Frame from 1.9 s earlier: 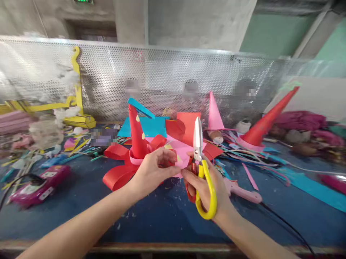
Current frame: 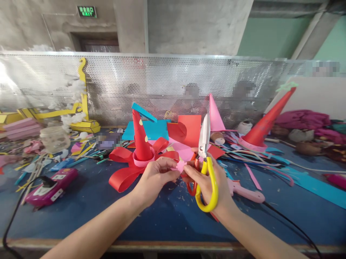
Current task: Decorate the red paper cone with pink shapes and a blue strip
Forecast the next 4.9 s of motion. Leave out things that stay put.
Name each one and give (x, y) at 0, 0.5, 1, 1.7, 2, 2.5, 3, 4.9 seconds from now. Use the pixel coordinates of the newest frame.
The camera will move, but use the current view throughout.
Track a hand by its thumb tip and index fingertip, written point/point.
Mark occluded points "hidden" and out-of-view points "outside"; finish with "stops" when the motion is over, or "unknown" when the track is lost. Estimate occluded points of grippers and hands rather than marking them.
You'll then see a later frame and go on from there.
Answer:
yellow and red handled scissors: (204, 163) (199, 155) (200, 156) (200, 161) (203, 155) (207, 170) hidden hidden
small pink paper flower shape: (181, 165) (181, 168) (180, 167) (180, 165) (180, 163) (173, 158) (165, 150) (167, 154)
wide pink paper strip: (187, 155) (188, 155) (187, 154) (187, 155) (187, 154) (186, 155) (179, 144) (178, 147)
left hand: (182, 172)/(180, 169) (181, 173)/(179, 174) (179, 170)/(178, 168) (186, 170)/(183, 166) (181, 163)/(178, 162) (176, 162)/(173, 158) (168, 152)/(166, 152) (170, 153)/(169, 155)
right hand: (184, 162)/(190, 152) (182, 158)/(187, 148) (180, 159)/(187, 149) (185, 169)/(185, 154) (185, 165)/(188, 148) (189, 168)/(188, 155) unknown

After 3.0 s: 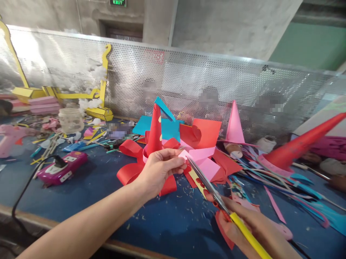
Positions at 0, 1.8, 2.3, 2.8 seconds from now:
yellow and red handled scissors: hidden hidden (222, 209) (232, 208)
small pink paper flower shape: (184, 156) (188, 162) stops

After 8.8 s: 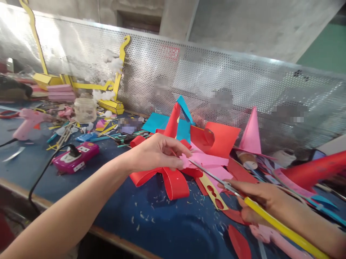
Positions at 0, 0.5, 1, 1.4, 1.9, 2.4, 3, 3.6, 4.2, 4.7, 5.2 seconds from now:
yellow and red handled scissors: hidden (231, 190) (228, 192) (229, 194) (227, 192) (221, 191) (216, 191) (214, 193) (211, 196) (220, 184) (239, 181)
small pink paper flower shape: (185, 159) (185, 153) (184, 154) (185, 153) (185, 151) (183, 150) (185, 147) (186, 147) (186, 148) (182, 148) (187, 156)
wide pink paper strip: (210, 161) (212, 165) (212, 165) (212, 165) (212, 165) (212, 165) (212, 163) (212, 165) (212, 165) (211, 163) (215, 150)
left hand: (185, 166)/(192, 160) (185, 156)/(190, 149) (188, 157)/(190, 153) (188, 157)/(190, 150) (189, 150)/(188, 147) (186, 152)/(186, 146) (186, 150)/(185, 145) (188, 151)/(186, 145) (189, 152)/(186, 147) (184, 151)/(186, 145) (190, 160)/(193, 156)

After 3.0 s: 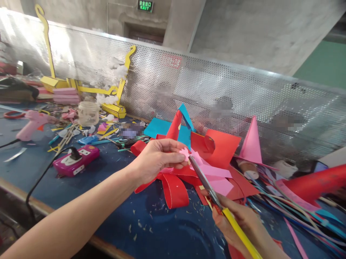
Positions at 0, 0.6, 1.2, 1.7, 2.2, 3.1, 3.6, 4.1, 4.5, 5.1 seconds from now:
yellow and red handled scissors: (216, 201) (214, 203) (212, 205) (220, 194) (239, 191) (235, 189) (233, 189) (210, 190) (216, 194) (227, 202)
small pink paper flower shape: (185, 155) (187, 155) (187, 155) (183, 155) (188, 164) (182, 161) (183, 170) (184, 171) (193, 182) (183, 193)
wide pink paper strip: (212, 171) (212, 173) (213, 173) (211, 170) (218, 159) (209, 219) stops
left hand: (187, 157)/(186, 152) (189, 158)/(186, 152) (190, 159)/(187, 154) (184, 158)/(187, 152) (190, 168)/(193, 163) (183, 165)/(184, 154) (184, 169)/(183, 164) (182, 172)/(184, 164) (192, 181)/(192, 172) (189, 198)/(183, 203)

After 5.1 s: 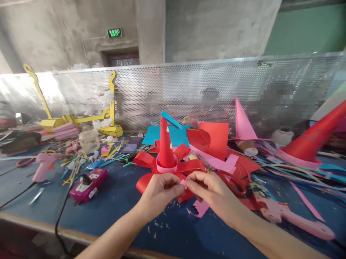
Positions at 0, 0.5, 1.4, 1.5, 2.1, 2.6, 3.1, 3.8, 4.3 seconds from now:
small pink paper flower shape: (183, 184) (183, 181) (180, 187) (181, 188) (187, 192) (187, 195) (203, 201) (212, 220) (215, 219)
left hand: (188, 186)/(185, 192) (161, 158)/(159, 163) (158, 140)/(160, 142) (154, 137)/(155, 143) (148, 117)/(148, 113) (156, 139)/(156, 144) (133, 118)/(129, 116) (172, 142)/(165, 130) (172, 146)/(170, 133)
right hand: (184, 181)/(188, 192) (186, 175)/(190, 186) (182, 181)/(186, 192) (182, 182)/(187, 193) (188, 185)/(191, 197) (188, 188)/(191, 200) (201, 192)/(206, 204) (211, 215)/(215, 227) (185, 128)/(185, 124)

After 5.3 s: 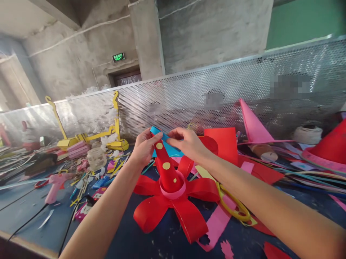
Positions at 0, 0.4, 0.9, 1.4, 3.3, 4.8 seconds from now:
pink hot glue gun: hidden hidden hidden hidden (208, 161) (220, 166)
left hand: (165, 133)/(160, 133) (165, 134)/(159, 132) (159, 127)/(156, 133) (162, 127)/(160, 132) (162, 143)/(159, 132) (163, 143)/(162, 139)
right hand: (167, 138)/(169, 140) (171, 142)/(171, 141) (168, 138)/(167, 140) (166, 137)/(167, 141) (205, 166)/(192, 157) (212, 171)/(206, 166)

